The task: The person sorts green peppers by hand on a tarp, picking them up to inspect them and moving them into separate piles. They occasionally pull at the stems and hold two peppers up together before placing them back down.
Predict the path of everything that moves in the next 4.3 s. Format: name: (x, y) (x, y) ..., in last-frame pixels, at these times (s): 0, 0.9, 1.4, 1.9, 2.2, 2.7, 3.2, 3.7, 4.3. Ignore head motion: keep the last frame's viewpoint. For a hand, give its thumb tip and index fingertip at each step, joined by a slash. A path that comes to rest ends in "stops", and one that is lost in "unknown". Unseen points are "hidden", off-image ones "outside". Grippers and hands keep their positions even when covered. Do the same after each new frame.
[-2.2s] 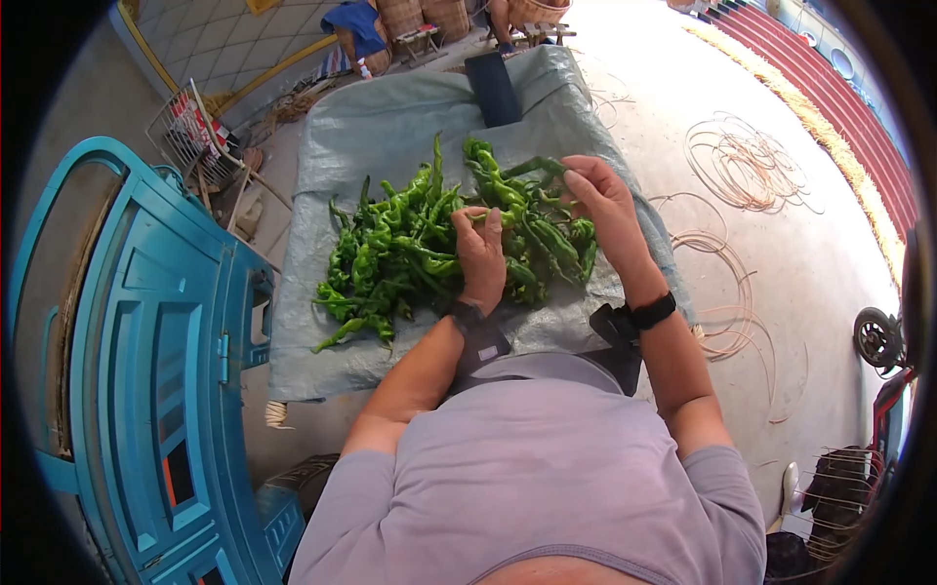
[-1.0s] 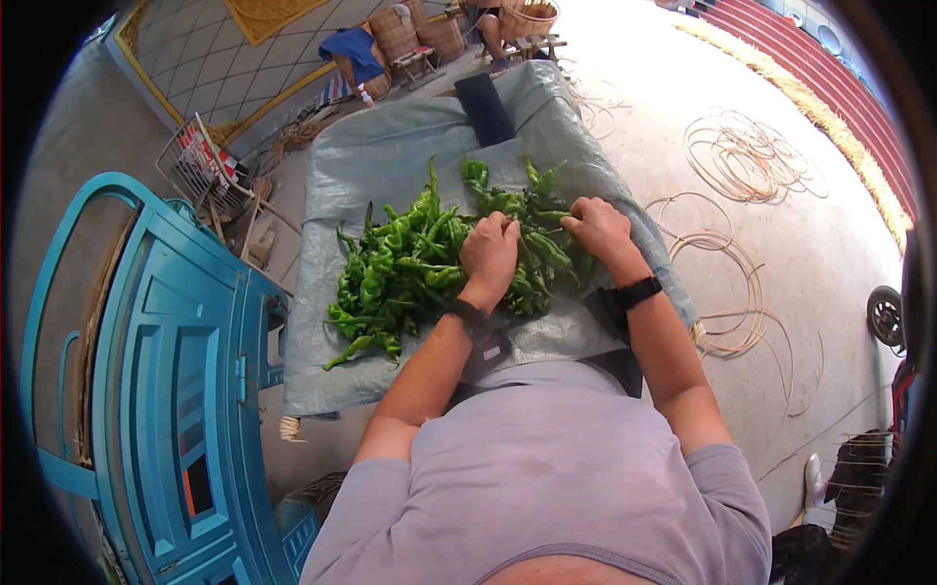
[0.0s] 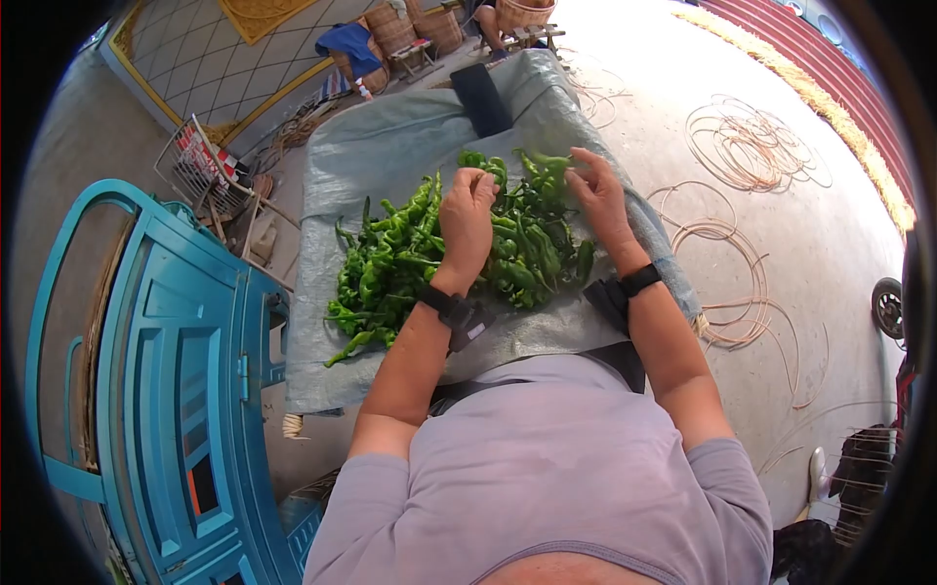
left hand: (489, 174)/(489, 181) (517, 155)/(515, 157) (521, 192)/(516, 170) (537, 231)/(520, 221) (539, 232)/(521, 220) (520, 246)/(514, 227) (492, 179)/(489, 182) (513, 224)/(523, 204) (512, 242)/(532, 227)
right hand: (570, 175)/(570, 160) (553, 211)/(552, 192) (568, 196)/(568, 184) (551, 240)/(548, 220) (545, 246)/(545, 225) (554, 206)/(561, 198) (560, 204)/(566, 171) (567, 201)/(562, 183) (555, 210)/(552, 206)

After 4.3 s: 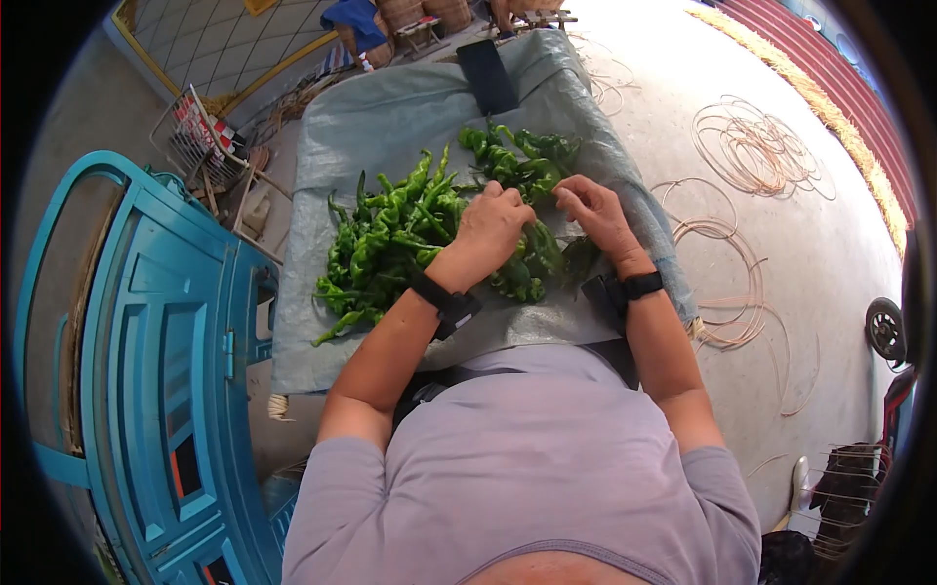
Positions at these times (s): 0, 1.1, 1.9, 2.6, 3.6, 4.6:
curved light green pepper: hidden hidden (517, 234) (521, 232) (550, 200) (529, 197)
left hand: (512, 225)/(534, 212) (514, 229)/(522, 215) (498, 222)/(514, 209) (509, 226)/(516, 209) (537, 233)/(529, 213) (568, 291)/(579, 267)
right hand: (559, 195)/(556, 191) (558, 194)/(558, 167) (584, 176)/(578, 168) (580, 182)/(571, 178) stops

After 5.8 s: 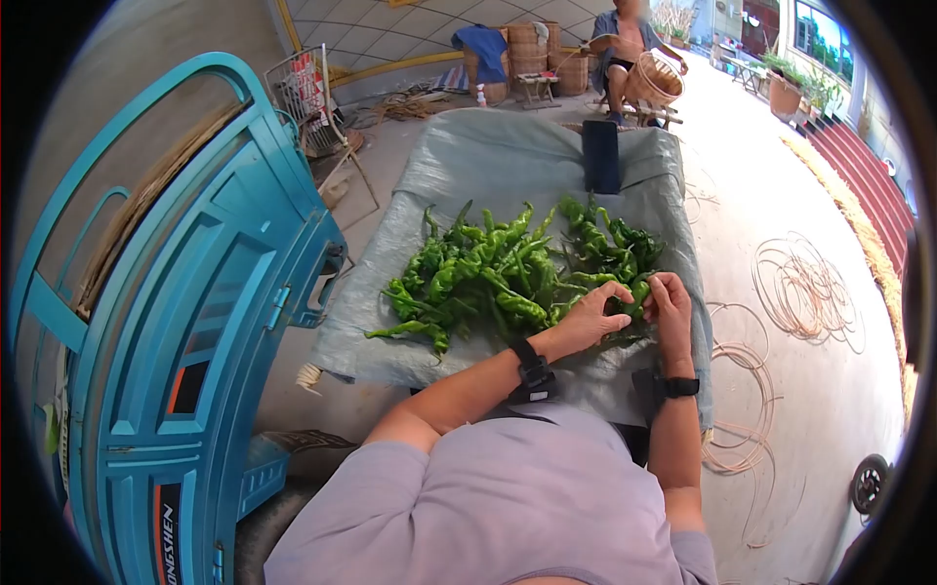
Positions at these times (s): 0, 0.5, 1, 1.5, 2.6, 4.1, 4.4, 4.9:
left hand: (631, 322)/(628, 302) (607, 299)/(612, 284) (598, 285)/(592, 285) (596, 286)/(591, 287) (582, 270)/(582, 256) (641, 301)/(646, 283) (633, 299)/(638, 279) (623, 299)/(636, 272)
right hand: (656, 278)/(650, 282) (657, 279)/(661, 261) (649, 283)/(643, 278) (630, 302)/(625, 290) (649, 284)/(645, 274) (630, 298)/(631, 284) (630, 297)/(627, 290) (656, 282)/(651, 283)

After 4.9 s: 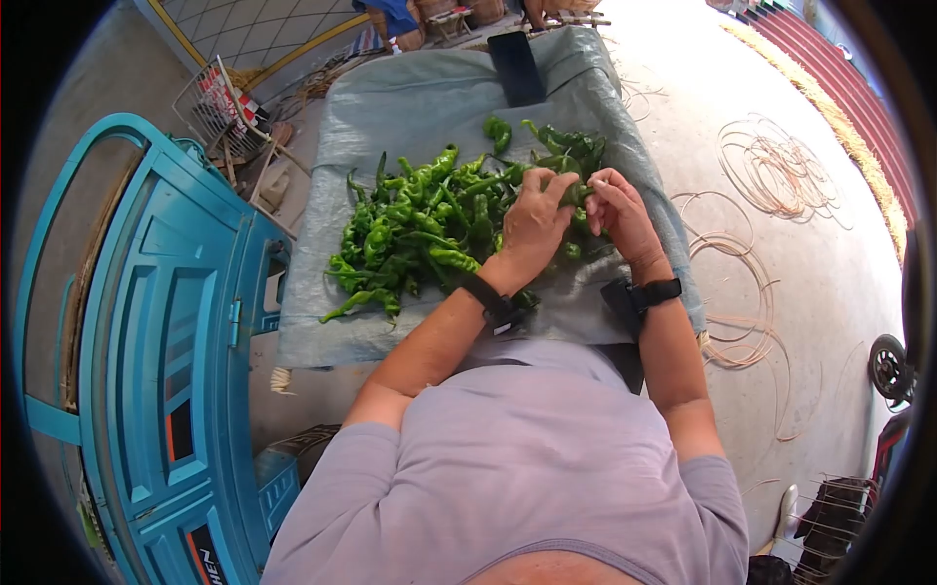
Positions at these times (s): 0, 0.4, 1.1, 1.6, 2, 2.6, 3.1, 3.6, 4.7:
large long green pepper: (574, 193) (584, 134) (622, 139) (617, 146) (615, 139) (605, 137) (606, 137) (614, 137) (585, 160)
left hand: (566, 208)/(572, 176) (531, 165)/(536, 140) outside outside outside (589, 214)/(591, 182) (519, 170)/(512, 153) (521, 163)/(517, 140) (501, 166)/(507, 150)
right hand: (599, 181)/(593, 184) (617, 172)/(609, 167) (604, 182)/(610, 159) (585, 197)/(589, 174) (575, 194)/(582, 177) (579, 200)/(584, 178) (583, 199)/(577, 180) (593, 197)/(594, 179) (617, 179)/(620, 172)

